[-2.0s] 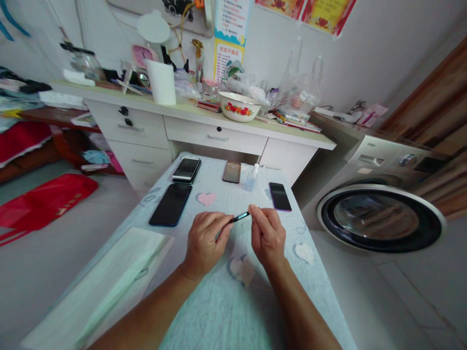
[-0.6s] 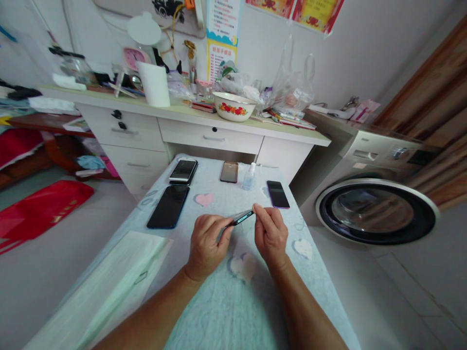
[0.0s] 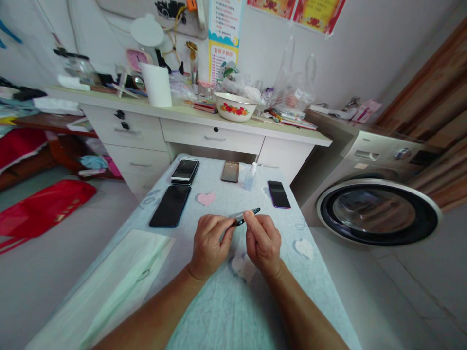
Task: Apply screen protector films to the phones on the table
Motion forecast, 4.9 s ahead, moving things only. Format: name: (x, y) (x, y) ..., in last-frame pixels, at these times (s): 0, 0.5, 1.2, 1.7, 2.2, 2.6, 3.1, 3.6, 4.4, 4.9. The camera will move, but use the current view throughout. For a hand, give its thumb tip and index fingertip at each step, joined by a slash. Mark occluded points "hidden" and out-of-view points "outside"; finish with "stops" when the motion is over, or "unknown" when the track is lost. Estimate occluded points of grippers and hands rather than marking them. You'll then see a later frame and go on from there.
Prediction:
right hand: (252, 229)/(245, 212) (249, 231)/(243, 217) (257, 223)/(251, 208) (250, 229)/(242, 214) (253, 225)/(246, 211) (249, 229)/(242, 215) (242, 234)/(234, 220) (248, 230)/(241, 215) stops

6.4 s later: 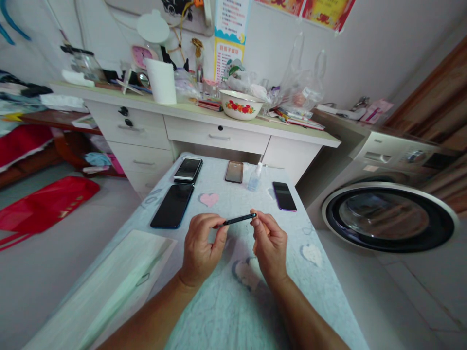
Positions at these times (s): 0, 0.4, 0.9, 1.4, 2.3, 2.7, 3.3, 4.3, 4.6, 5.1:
dark smartphone with white sticker on its back: (235, 221) (234, 221) (234, 221) (234, 221) (231, 220) (229, 223) (228, 229) (234, 226) stops
left hand: (223, 227)/(223, 223) (222, 227)/(223, 223) (222, 227)/(223, 223) (221, 227)/(221, 224) (219, 226)/(219, 222) (216, 231)/(217, 225) (212, 239)/(218, 230) (220, 244)/(222, 241) (220, 241)/(221, 238) (219, 240)/(220, 240)

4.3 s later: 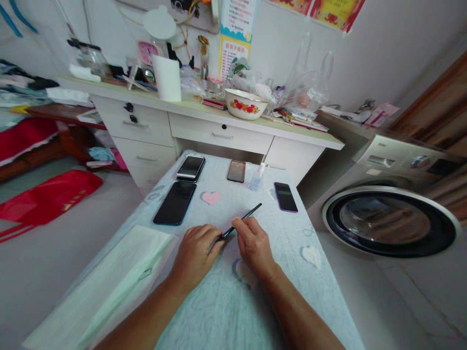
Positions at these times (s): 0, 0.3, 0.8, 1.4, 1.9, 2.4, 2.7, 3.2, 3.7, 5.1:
right hand: (242, 230)/(231, 224) (236, 236)/(224, 228) (247, 226)/(237, 215) (245, 226)/(235, 215) (229, 237)/(218, 231) (254, 219)/(245, 208) (261, 213)/(254, 204) (244, 225)/(234, 215) (225, 239)/(215, 234) (265, 211)/(259, 208)

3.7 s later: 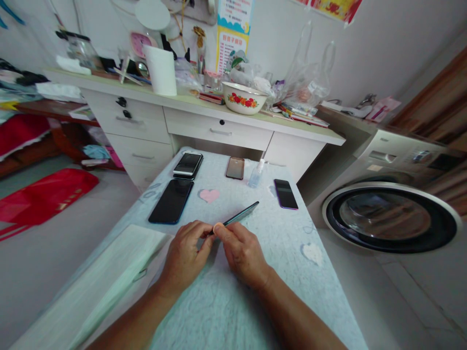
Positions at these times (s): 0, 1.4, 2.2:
left hand: (213, 235)/(214, 238) (219, 242)/(222, 240) (215, 244)/(221, 244)
right hand: (224, 237)/(213, 232) (265, 208)/(259, 205) (263, 214)/(256, 213)

